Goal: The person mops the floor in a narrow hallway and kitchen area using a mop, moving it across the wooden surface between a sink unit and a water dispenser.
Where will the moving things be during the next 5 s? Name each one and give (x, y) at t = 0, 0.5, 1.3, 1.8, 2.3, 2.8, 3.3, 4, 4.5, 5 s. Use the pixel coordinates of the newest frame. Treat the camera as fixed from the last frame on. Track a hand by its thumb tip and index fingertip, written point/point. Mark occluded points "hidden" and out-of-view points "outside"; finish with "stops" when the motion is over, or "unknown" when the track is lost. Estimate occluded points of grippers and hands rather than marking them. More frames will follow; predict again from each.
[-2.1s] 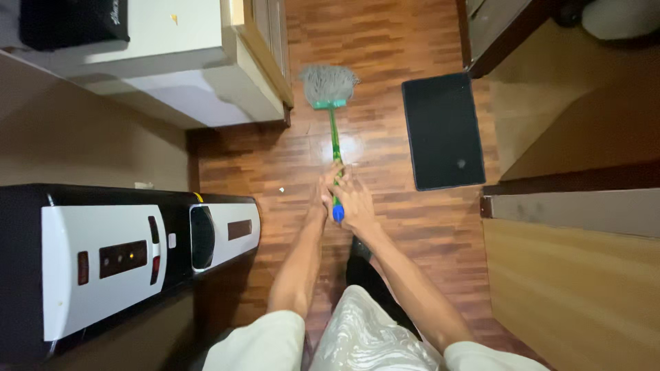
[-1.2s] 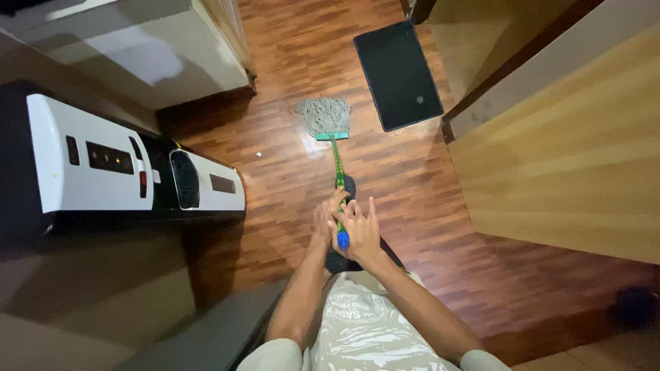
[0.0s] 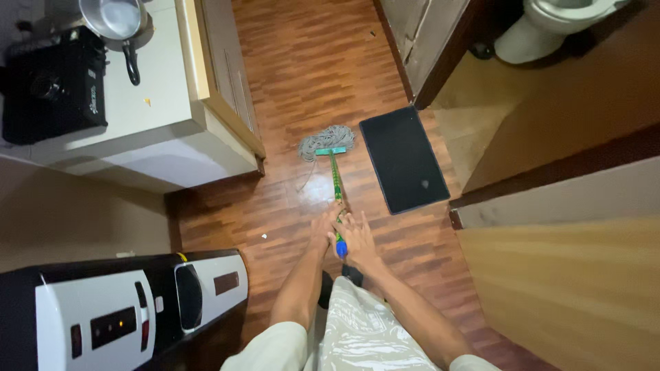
string mop with green handle: (336, 177) (317, 129) (319, 49) outside outside outside outside outside outside (318, 27)
left hand: (342, 218)/(343, 206) (321, 171)/(327, 160) (326, 91)/(327, 83) (341, 46)/(339, 45) (337, 2)/outside outside outside outside outside/(310, 0) (319, 34)/(316, 46)
right hand: (331, 235)/(334, 220) (306, 180)/(311, 168) (306, 85)/(311, 80) (328, 18)/(331, 9) outside outside outside outside outside outside

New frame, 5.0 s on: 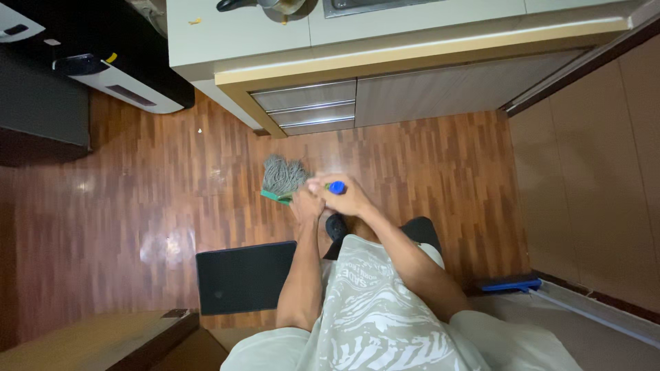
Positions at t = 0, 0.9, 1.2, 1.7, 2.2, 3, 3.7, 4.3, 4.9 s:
string mop with green handle: (289, 198) (426, 138) (490, 117) (503, 113) (347, 137) (341, 125) (375, 164) (383, 244) (475, 237)
left hand: (321, 194)/(311, 187) (443, 143)/(438, 141) (481, 130)/(490, 130) (484, 127)/(479, 117) (341, 150)/(343, 137) (378, 133)/(369, 121) (389, 168)/(377, 165) (399, 229)/(386, 232) (488, 228)/(467, 225)
right hand: (316, 190)/(314, 186) (466, 146)/(477, 149) (513, 137)/(526, 141) (523, 123)/(523, 126) (395, 164)/(393, 163) (380, 135)/(388, 134) (435, 182)/(431, 181) (453, 279)/(448, 269) (562, 269)/(564, 263)

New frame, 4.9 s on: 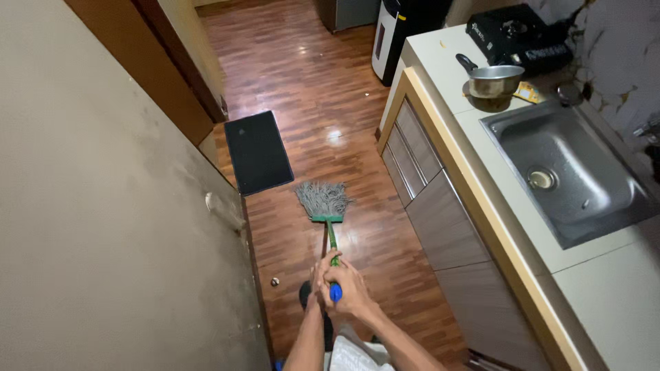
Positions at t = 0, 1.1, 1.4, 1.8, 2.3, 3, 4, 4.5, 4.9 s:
string mop with green handle: (332, 237) (352, 180) (349, 193) (359, 209) (351, 188) (326, 93) (379, 192) (385, 210) (376, 148)
left hand: (341, 264)/(339, 250) (356, 211)/(358, 199) (358, 216)/(357, 208) (369, 246)/(366, 237) (364, 232)/(358, 221) (333, 135)/(333, 126) (380, 233)/(383, 221) (389, 256)/(390, 249) (380, 196)/(381, 189)
right hand: (324, 283)/(329, 284) (357, 194)/(352, 186) (353, 214)/(350, 209) (370, 259)/(363, 248) (361, 248)/(358, 238) (324, 126)/(323, 114) (386, 234)/(386, 224) (390, 265)/(390, 252) (380, 193)/(381, 184)

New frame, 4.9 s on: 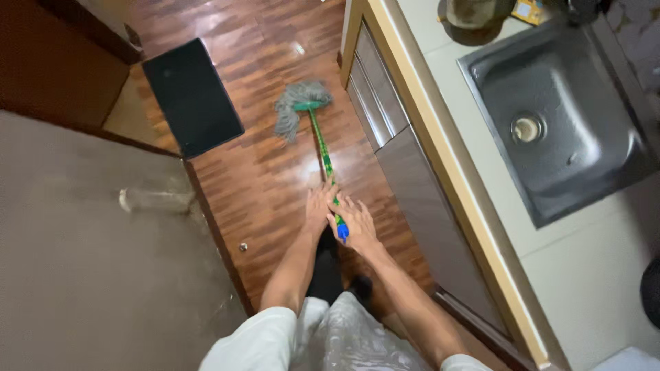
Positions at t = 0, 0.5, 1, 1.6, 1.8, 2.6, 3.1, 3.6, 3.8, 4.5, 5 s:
string mop with green handle: (323, 147) (304, 66) (305, 130) (339, 228) (341, 215) (313, 88) (303, 44) (290, 15) (283, 35) (270, 117) (343, 236)
left hand: (337, 201)/(338, 191) (325, 121)/(324, 108) (329, 181)/(323, 163) (352, 257)/(349, 243) (355, 255)/(353, 239) (323, 140)/(324, 124) (316, 101)/(316, 87) (306, 81)/(306, 64) (294, 92)/(296, 77) (275, 164)/(278, 147) (338, 264)/(348, 248)
right hand: (329, 219)/(330, 205) (311, 123)/(316, 114) (304, 199)/(312, 189) (339, 299)/(345, 288) (348, 290)/(350, 279) (311, 144)/(311, 131) (304, 102)/(306, 84) (285, 56)/(291, 45) (268, 74)/(276, 67) (241, 168)/(247, 165) (316, 277)/(321, 273)

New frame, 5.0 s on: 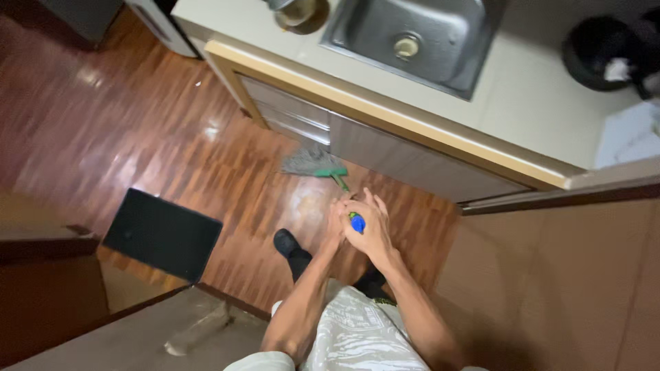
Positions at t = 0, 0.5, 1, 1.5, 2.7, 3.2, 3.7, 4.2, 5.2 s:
string mop with green handle: (340, 182) (440, 225) (467, 246) (316, 196) (361, 206) (444, 235) (363, 185) (243, 150) (302, 167)
left hand: (358, 211)/(354, 194) (446, 245)/(440, 237) (406, 223)/(418, 221) (328, 201)/(328, 195) (385, 214)/(395, 203) (389, 227)/(387, 211) (365, 203)/(369, 186) (272, 174)/(271, 159) (347, 190)/(347, 180)
right hand: (344, 216)/(345, 212) (451, 239)/(454, 245) (418, 227)/(423, 233) (324, 182)/(329, 191) (364, 218)/(368, 224) (401, 234)/(397, 228) (338, 195)/(344, 204) (238, 164)/(242, 165) (330, 168)/(327, 181)

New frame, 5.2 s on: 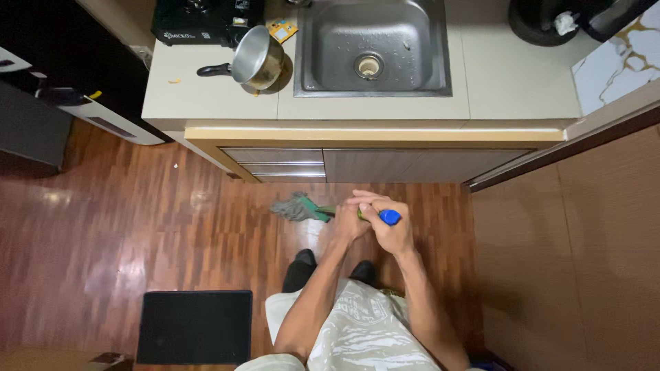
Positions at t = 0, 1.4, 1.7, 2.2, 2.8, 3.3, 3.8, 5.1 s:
string mop with green handle: (328, 211) (136, 225) (148, 229) (229, 210) (183, 195) (100, 199) (73, 199) (264, 195)
left hand: (373, 214)/(368, 204) (199, 227)/(199, 226) (208, 225)/(208, 218) (272, 225)/(275, 217) (170, 214)/(172, 200) (150, 213)/(149, 206) (144, 205)/(145, 197) (298, 225)/(313, 214)
right hand: (363, 205)/(365, 219) (159, 219)/(167, 222) (167, 221)/(171, 228) (209, 221)/(217, 231) (136, 209)/(138, 206) (56, 204)/(72, 209) (69, 194)/(78, 201) (260, 198)/(263, 203)

